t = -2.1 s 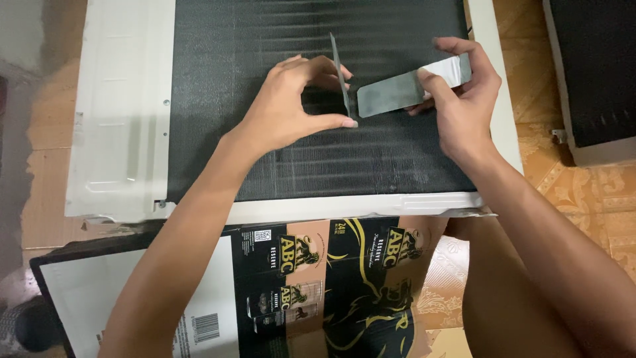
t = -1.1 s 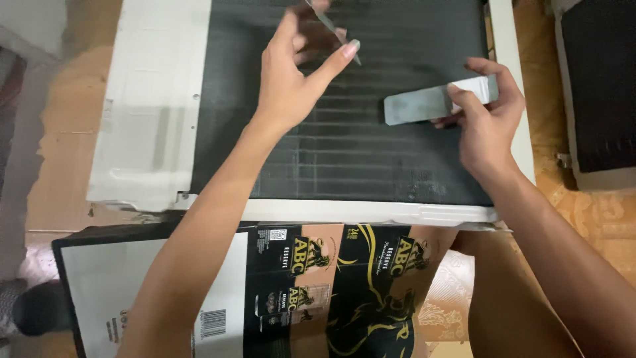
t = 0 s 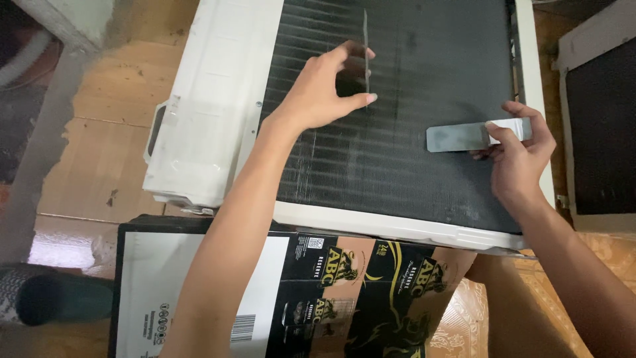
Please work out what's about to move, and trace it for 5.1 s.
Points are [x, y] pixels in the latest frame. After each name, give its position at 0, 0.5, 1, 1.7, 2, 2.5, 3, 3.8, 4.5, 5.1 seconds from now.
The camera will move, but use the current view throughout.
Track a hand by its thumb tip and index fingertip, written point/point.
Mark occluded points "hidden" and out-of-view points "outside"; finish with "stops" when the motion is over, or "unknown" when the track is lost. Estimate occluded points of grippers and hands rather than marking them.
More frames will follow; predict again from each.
plain stepped metal blade: [367, 55] [360, 70] [356, 66] [354, 67] [356, 70] [369, 75] [389, 81] [370, 72] [387, 78] [372, 74]
left hand: [367, 101]/[371, 56] [361, 115]/[368, 77] [360, 111]/[364, 72] [357, 113]/[362, 72] [358, 115]/[364, 77] [365, 126]/[373, 82] [372, 128]/[380, 80] [369, 121]/[375, 79] [376, 124]/[383, 79] [371, 124]/[377, 81]

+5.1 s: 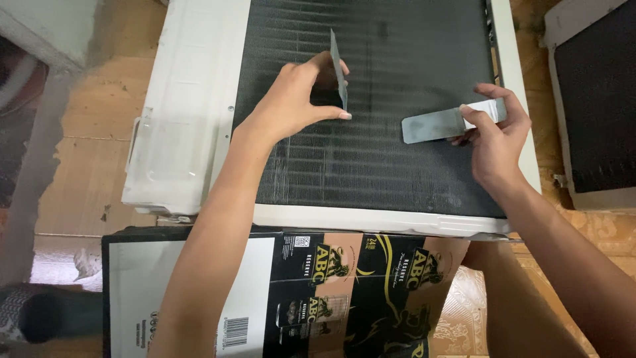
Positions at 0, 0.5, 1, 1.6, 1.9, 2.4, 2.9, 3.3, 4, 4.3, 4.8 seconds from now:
plain stepped metal blade: [339, 70] [341, 68] [341, 68] [344, 71] [346, 67] [331, 60] [332, 67] [340, 67] [336, 43] stops
left hand: [343, 120]/[344, 77] [344, 118]/[347, 75] [344, 118]/[346, 77] [345, 116]/[348, 76] [344, 110]/[351, 66] [334, 110]/[339, 63] [333, 115]/[337, 69] [335, 114]/[338, 66] [352, 97]/[334, 61] stops

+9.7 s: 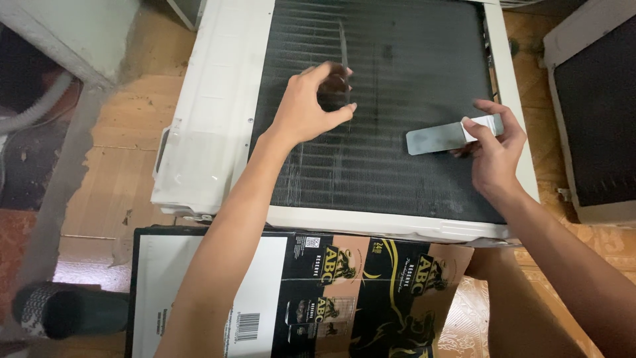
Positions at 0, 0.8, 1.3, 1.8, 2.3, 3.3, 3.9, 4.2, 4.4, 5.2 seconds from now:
plain stepped metal blade: [344, 62] [361, 100] [352, 92] [349, 91] [345, 86] [348, 76] [344, 82] stops
metal blade with white label: [455, 135] [455, 117] [447, 121] [445, 128] stops
left hand: [351, 107]/[350, 77] [354, 123]/[357, 90] [350, 112]/[345, 80] [357, 128]/[340, 76] [329, 94]/[329, 70] [334, 87]/[340, 75] [337, 99]/[334, 77] [337, 92]/[336, 79] [337, 93]/[334, 78] [331, 97]/[341, 78]
right hand: [469, 124]/[477, 103] [459, 125]/[489, 98] [448, 128]/[470, 103] [452, 127]/[469, 106] [456, 127]/[470, 105] stops

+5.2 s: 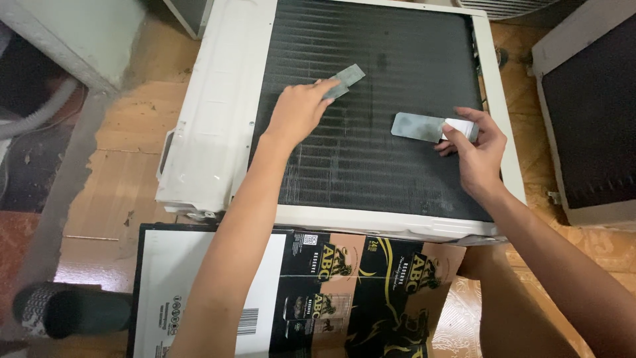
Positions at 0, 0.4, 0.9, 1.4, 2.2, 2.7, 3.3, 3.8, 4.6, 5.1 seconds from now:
plain stepped metal blade: [339, 84] [325, 73] [340, 53] [324, 48] [317, 72] [312, 79] [320, 83] [359, 117] [365, 124] [366, 127]
metal blade with white label: [434, 128] [432, 128] [436, 122] [436, 122] [446, 113] [470, 129] [476, 149] [427, 136] [409, 138] [405, 139]
left hand: [328, 101]/[337, 84] [311, 81]/[323, 71] [322, 72]/[309, 48] [313, 61]/[316, 41] [327, 62]/[325, 51] [332, 61]/[325, 61] [322, 54]/[339, 71] [387, 138]/[375, 111] [390, 152]/[379, 125] [390, 153]/[378, 129]
right hand: [447, 125]/[460, 108] [446, 128]/[455, 108] [440, 136]/[458, 108] [435, 139]/[452, 119] [447, 135]/[449, 131] [454, 119]/[460, 122] [459, 123]/[444, 125] [440, 110]/[419, 130] [417, 110]/[403, 132] [406, 114]/[401, 133]

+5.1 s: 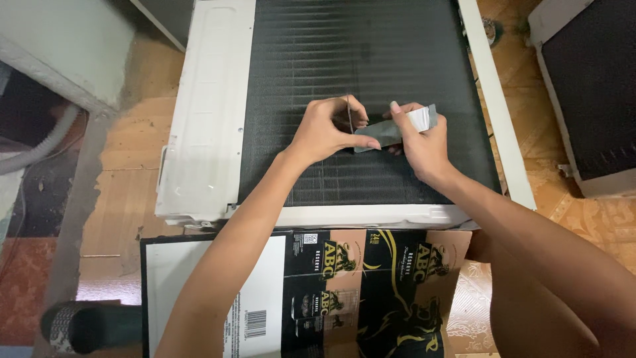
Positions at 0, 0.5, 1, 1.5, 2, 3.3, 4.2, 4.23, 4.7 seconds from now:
right hand: [393, 104]/[390, 124] [388, 111]/[388, 122] [379, 128]/[387, 103] [384, 126]/[385, 115] [384, 125]/[383, 119] [378, 128]/[379, 122] [383, 124]/[380, 123] stops

